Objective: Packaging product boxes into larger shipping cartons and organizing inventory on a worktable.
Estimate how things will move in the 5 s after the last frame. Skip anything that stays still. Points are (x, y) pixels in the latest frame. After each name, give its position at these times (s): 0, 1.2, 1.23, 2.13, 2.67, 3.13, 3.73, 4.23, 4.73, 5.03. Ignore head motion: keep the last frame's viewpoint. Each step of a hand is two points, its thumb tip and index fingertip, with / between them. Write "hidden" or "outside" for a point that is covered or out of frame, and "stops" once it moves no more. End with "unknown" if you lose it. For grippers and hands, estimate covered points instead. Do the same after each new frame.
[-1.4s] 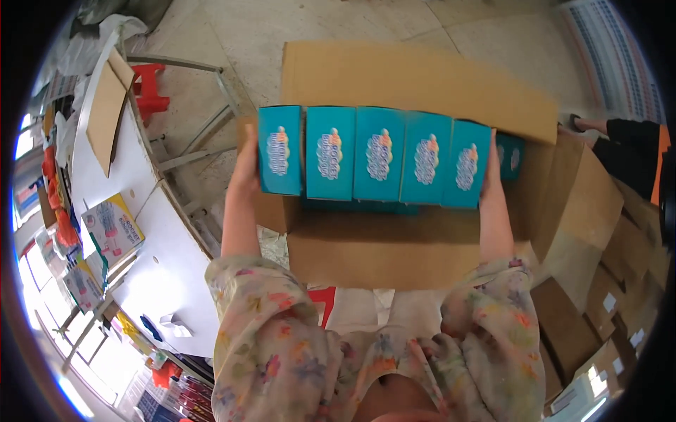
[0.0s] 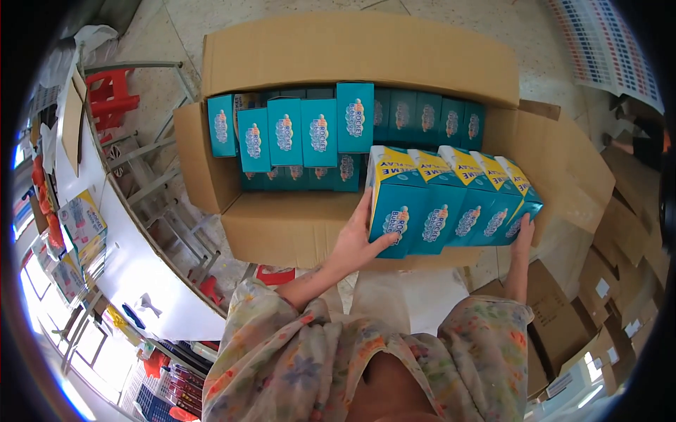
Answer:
row of five teal toy boxes: (285, 131) (285, 131) (285, 131) (285, 131) (285, 131) (285, 131) (280, 116) (290, 114) (252, 160) (252, 160)
row of five teal toy boxes: (463, 206) (436, 191) (436, 190) (426, 180) (423, 175) (410, 172) (402, 169) stops
left hand: (392, 235)/(365, 192) (373, 196)/(361, 175) (373, 194)/(361, 174) (363, 179)/(355, 168) (365, 182)/(351, 171) (365, 187)/(365, 177) (235, 140)/(257, 130) (292, 135)/(318, 141) (272, 287)/(280, 278) (309, 331)/(300, 317)
right hand: (523, 212)/(519, 204) (497, 185)/(494, 184) (495, 183)/(492, 182) (489, 178)/(485, 183) (466, 180)/(501, 160) (455, 176)/(469, 160) (351, 121)/(364, 112) (370, 127)/(390, 112) (277, 228)/(269, 205) (242, 288)/(234, 278)

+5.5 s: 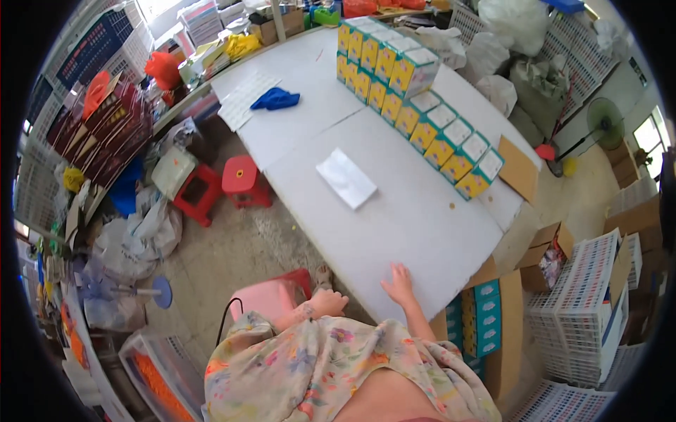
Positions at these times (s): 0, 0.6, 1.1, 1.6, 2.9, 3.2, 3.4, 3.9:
left hand: (341, 315)/(338, 303) (287, 268)/(284, 264) (296, 253)/(294, 252) (303, 226)/(300, 226) (132, 22)/(142, 11) (453, 58)/(462, 62) (458, 100)/(454, 97) (452, 112)/(442, 102)
right hand: (379, 283)/(391, 264) (362, 277)/(374, 258) (374, 304)/(378, 291) (367, 292)/(369, 280) (574, 276)/(571, 268) (516, 161)/(526, 143) (542, 158)/(558, 167) (491, 161)/(492, 168)

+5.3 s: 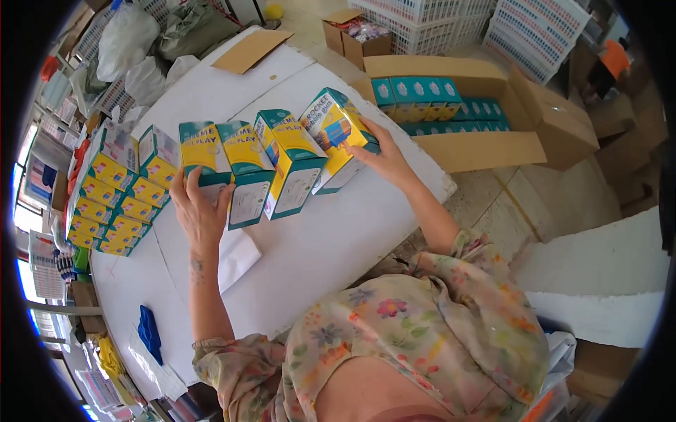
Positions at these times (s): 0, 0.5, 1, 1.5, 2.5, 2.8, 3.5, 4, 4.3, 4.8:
teal and yellow bubble gun box: (203, 158) (201, 169) (203, 173) stops
left hand: (226, 186)/(195, 167) (214, 194)/(190, 182) (219, 200)/(196, 190) (221, 213)/(201, 189) stops
right hand: (353, 151)/(366, 118) (351, 149)/(363, 126) (360, 155)/(370, 143) (362, 153)/(371, 142) stops

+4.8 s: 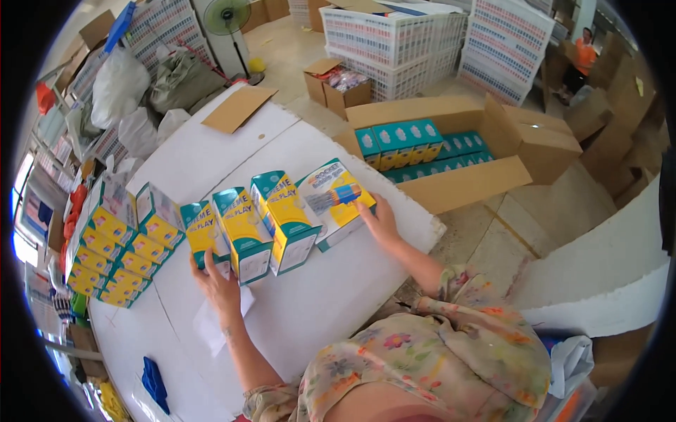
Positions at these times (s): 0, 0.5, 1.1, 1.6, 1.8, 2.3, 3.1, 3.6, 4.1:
right hand: (359, 206)/(365, 195) (353, 210)/(360, 197) (359, 208)/(365, 197) (359, 208)/(365, 197) (359, 208)/(365, 196) (393, 123)/(400, 113) (311, 152)/(307, 129) (300, 200)/(293, 180) (294, 205)/(286, 185)

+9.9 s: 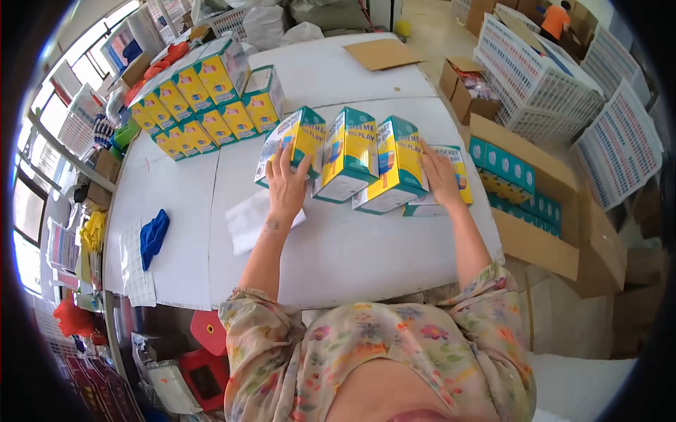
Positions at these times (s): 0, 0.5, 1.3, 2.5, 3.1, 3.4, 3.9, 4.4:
teal and yellow bubble gun box: (293, 146) (271, 173) (250, 182) stops
teal and yellow bubble gun box: (348, 154) (348, 154) (344, 159) (310, 183) (304, 191) (305, 188) (301, 194) (301, 194)
teal and yellow bubble gun box: (394, 165) (391, 171) (388, 169) (377, 173) (371, 176) (368, 177) (370, 178) (386, 184)
left hand: (298, 178)/(310, 158) (286, 203)/(302, 191) (334, 207)/(317, 172) (287, 218)/(295, 199) (293, 225)/(291, 204) (331, 220)/(322, 183) (346, 220)/(346, 184) (374, 218)/(382, 189)
right hand: (426, 158)/(422, 143) (420, 164)/(418, 149) (375, 179)/(396, 144) (378, 179)/(390, 147) unknown

